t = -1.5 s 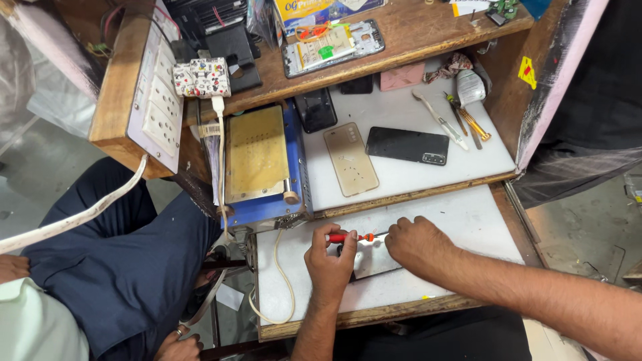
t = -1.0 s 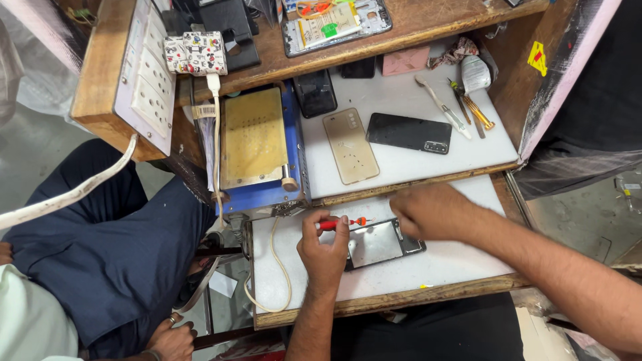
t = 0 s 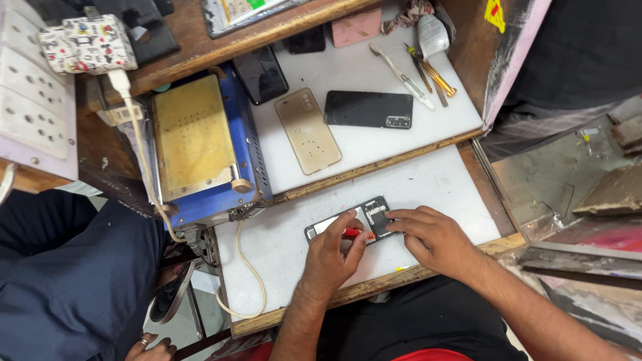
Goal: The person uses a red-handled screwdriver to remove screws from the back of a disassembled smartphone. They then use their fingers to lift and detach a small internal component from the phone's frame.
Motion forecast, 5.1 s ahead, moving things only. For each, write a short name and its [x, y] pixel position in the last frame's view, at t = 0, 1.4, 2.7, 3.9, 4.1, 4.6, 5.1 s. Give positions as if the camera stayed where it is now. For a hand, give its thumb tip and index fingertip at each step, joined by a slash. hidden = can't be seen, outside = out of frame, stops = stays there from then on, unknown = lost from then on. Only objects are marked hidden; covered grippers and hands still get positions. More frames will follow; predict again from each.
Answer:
red-handled screwdriver: [355, 234] hidden hidden hidden hidden [314, 232] [310, 235]
left hand: [366, 237]/[351, 211] [385, 244]/[379, 233] [384, 241]/[382, 230] [385, 237]/[381, 223] [385, 233]/[373, 209] [321, 227]/[298, 216] [314, 228]/[292, 219]
right hand: [409, 236]/[392, 227] [403, 240]/[388, 229] [403, 239]/[390, 229] [388, 246]/[386, 230] [388, 243]/[386, 230] stops

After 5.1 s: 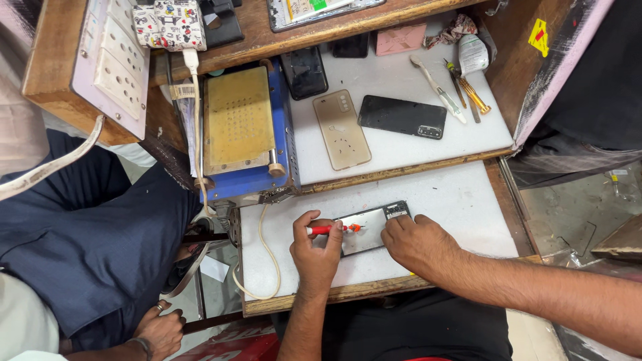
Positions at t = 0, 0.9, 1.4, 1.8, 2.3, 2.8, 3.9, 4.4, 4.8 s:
red-handled screwdriver: [333, 230] [337, 239] [378, 211] [383, 199] [394, 200] hidden hidden hidden hidden
left hand: [338, 224]/[319, 212] [349, 234]/[320, 209] [393, 212]/[365, 183] [399, 203]/[383, 180] [403, 204]/[398, 183] [415, 202]/[407, 181] [413, 199]/[413, 176] [406, 204]/[409, 177] [413, 202]/[412, 177]
right hand: [408, 245]/[404, 237] [395, 178]/[384, 167] [413, 249]/[406, 202] [415, 230]/[411, 197] stops

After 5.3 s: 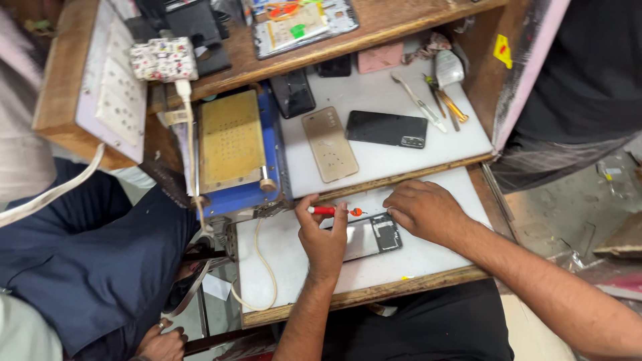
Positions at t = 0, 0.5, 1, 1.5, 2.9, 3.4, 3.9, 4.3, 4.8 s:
red-handled screwdriver: [335, 211] [306, 214] [372, 218] [382, 220] hidden hidden hidden [367, 217] [328, 222]
left hand: [344, 206]/[319, 196] [316, 210]/[288, 207] [379, 220]/[362, 198] [391, 223]/[384, 201] [400, 218]/[395, 207] [399, 218]/[394, 210] [404, 221]/[394, 211] [390, 220]/[366, 198] [339, 220]/[309, 206]
right hand: [390, 216]/[388, 207] [345, 177]/[343, 171] [411, 221]/[403, 206] [410, 232]/[402, 221] [409, 235]/[403, 223] [408, 236]/[403, 223] [408, 237]/[403, 225] stops

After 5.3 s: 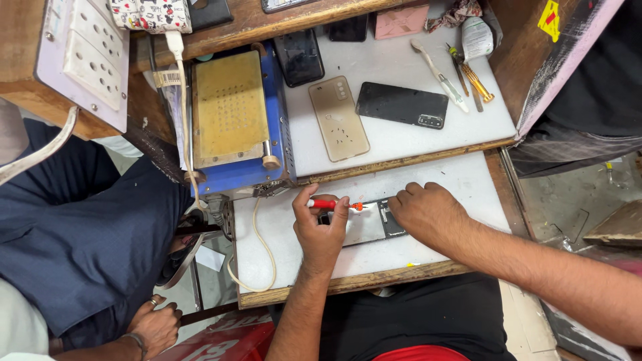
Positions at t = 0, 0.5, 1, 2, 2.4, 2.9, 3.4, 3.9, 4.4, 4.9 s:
red-handled screwdriver: [335, 205] [334, 212] [380, 216] hidden hidden hidden hidden hidden [396, 210] [331, 207]
left hand: [345, 201]/[316, 186] [341, 210]/[313, 192] [388, 220]/[366, 192] [419, 222]/[427, 204] [429, 222]/[434, 206] [433, 222]/[437, 206] [429, 224]/[435, 210] [429, 221]/[438, 208] [405, 214]/[391, 194] [339, 203]/[317, 194]
right hand: [414, 217]/[409, 207] [374, 153]/[379, 146] [418, 177]/[412, 175] [428, 228]/[417, 214] [427, 230]/[417, 214] [428, 230]/[419, 214] [428, 229]/[418, 211] [429, 226]/[422, 209] [425, 228]/[422, 218] [429, 230]/[422, 221]

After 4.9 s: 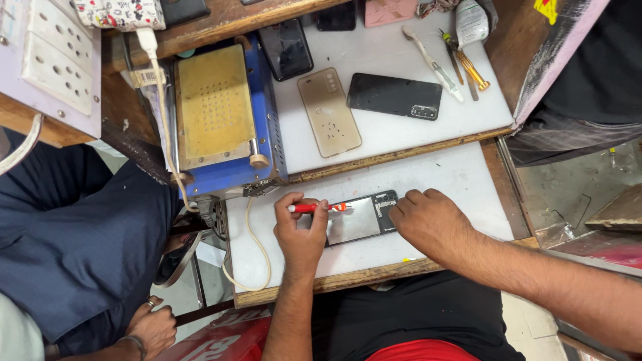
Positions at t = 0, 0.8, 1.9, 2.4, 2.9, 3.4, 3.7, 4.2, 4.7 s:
red-handled screwdriver: [316, 209] [306, 214] [292, 215] [327, 218] [312, 229] stops
opened smartphone with exposed battery: [354, 219] [354, 219] [354, 219] [364, 222] [373, 225] [379, 240] [387, 252] stops
left hand: [325, 203]/[303, 195] [312, 207]/[283, 189] [294, 224]/[290, 200] [336, 225]/[326, 208] [377, 245]/[358, 204] [381, 231]/[372, 212] [390, 248]/[378, 225] stops
right hand: [417, 227]/[410, 218] [347, 140]/[349, 133] [436, 209]/[426, 202] [407, 236]/[405, 206] [409, 236]/[410, 203] [407, 240]/[404, 185] [412, 236]/[403, 193] [413, 240]/[403, 191] [416, 243]/[407, 193]

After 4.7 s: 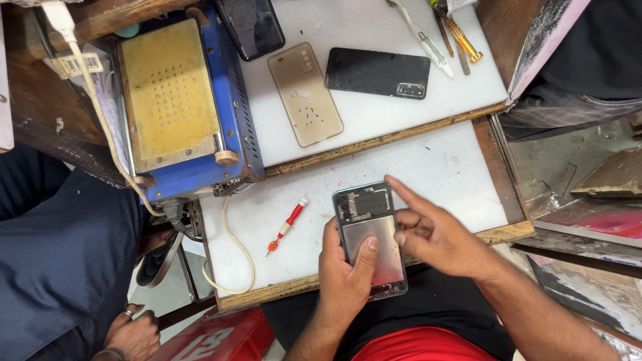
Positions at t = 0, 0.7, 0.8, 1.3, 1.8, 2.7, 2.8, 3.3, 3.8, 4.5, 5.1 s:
right hand: [400, 232]/[391, 179] [397, 214]/[387, 177] [399, 204]/[388, 181] [402, 197]/[388, 194] [400, 220]/[385, 193] [399, 200]/[384, 198] [399, 215]/[382, 186] [396, 206]/[379, 183] [400, 201]/[383, 183] [399, 206]/[391, 181] [399, 205]/[391, 186]

